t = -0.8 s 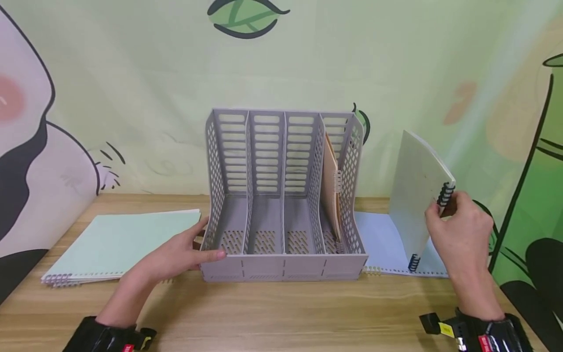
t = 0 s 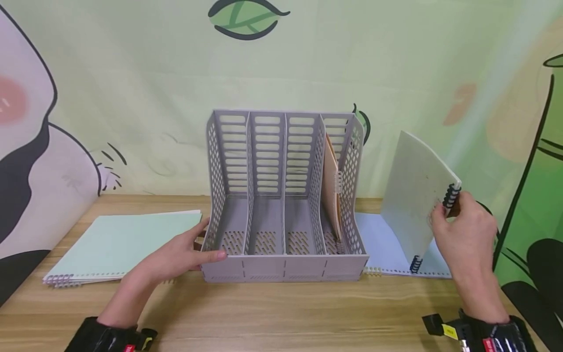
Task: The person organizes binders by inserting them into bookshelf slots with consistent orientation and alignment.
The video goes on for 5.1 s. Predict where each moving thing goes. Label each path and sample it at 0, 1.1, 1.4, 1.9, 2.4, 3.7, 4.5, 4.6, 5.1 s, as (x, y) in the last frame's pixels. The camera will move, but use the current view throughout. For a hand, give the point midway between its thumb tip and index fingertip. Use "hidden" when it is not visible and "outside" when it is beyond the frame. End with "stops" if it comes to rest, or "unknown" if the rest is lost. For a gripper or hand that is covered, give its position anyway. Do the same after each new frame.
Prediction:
pale green binder with black rings: (416, 197) (411, 194) (410, 193) (408, 193) (410, 189) (417, 183) (432, 173) (433, 172) (413, 163)
right hand: (427, 201) (427, 197) (427, 197) (425, 196) (430, 195) (441, 200) (460, 190) (461, 189) (440, 178)

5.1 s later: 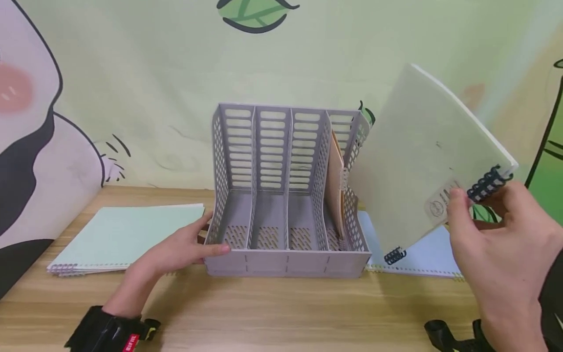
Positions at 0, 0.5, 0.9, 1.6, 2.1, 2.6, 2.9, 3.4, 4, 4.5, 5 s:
pale green binder with black rings: (421, 162) (407, 152) (399, 149) (372, 154) (360, 158) (354, 167) (353, 170) (351, 177) (351, 186) stops
right hand: (448, 178) (429, 168) (418, 163) (390, 170) (370, 167) (362, 173) (360, 175) (355, 183) (353, 191) (352, 192) (347, 191)

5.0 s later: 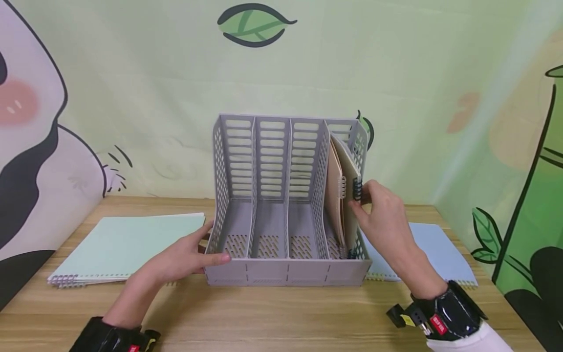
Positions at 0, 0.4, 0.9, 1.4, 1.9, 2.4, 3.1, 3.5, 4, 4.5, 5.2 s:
right hand: (347, 198) (342, 199) (339, 205) (351, 214) (369, 227) (370, 245) (369, 262) stops

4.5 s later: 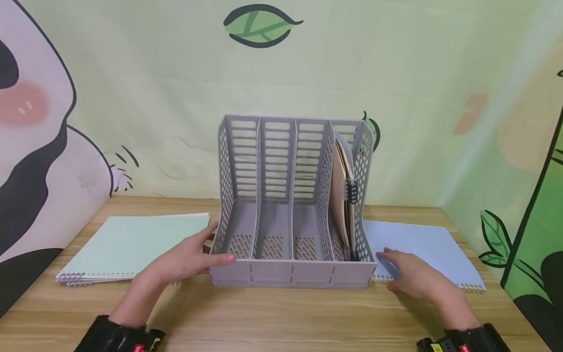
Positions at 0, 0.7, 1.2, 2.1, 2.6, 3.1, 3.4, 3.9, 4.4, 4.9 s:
blue binder with yellow rings: (419, 251) (419, 251) (420, 251) (422, 249) (422, 248) (424, 244) (425, 242) (425, 239) (426, 236) (416, 227)
right hand: (371, 263) (374, 265) (374, 265) (373, 257) (374, 254) (378, 243) (381, 239) (386, 233) (388, 226) (397, 225)

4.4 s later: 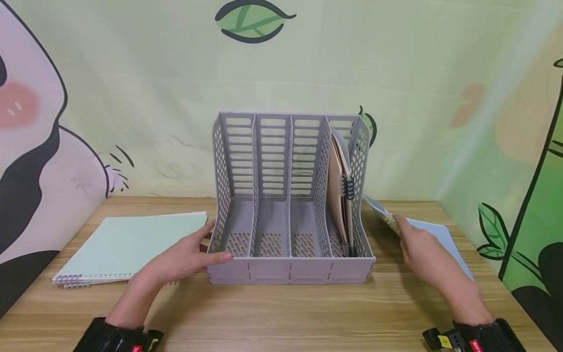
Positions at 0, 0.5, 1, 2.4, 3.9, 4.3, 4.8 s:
blue binder with yellow rings: (420, 232) (410, 223) (416, 211) (418, 196) (416, 199) stops
right hand: (386, 221) (394, 220) (414, 212) (428, 209) (433, 202) stops

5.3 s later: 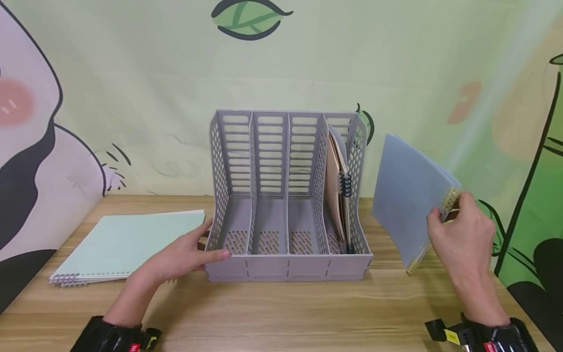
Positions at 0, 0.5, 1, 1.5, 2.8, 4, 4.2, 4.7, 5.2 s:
right hand: (427, 205) (429, 205) (431, 205) (431, 208) (440, 221) unknown

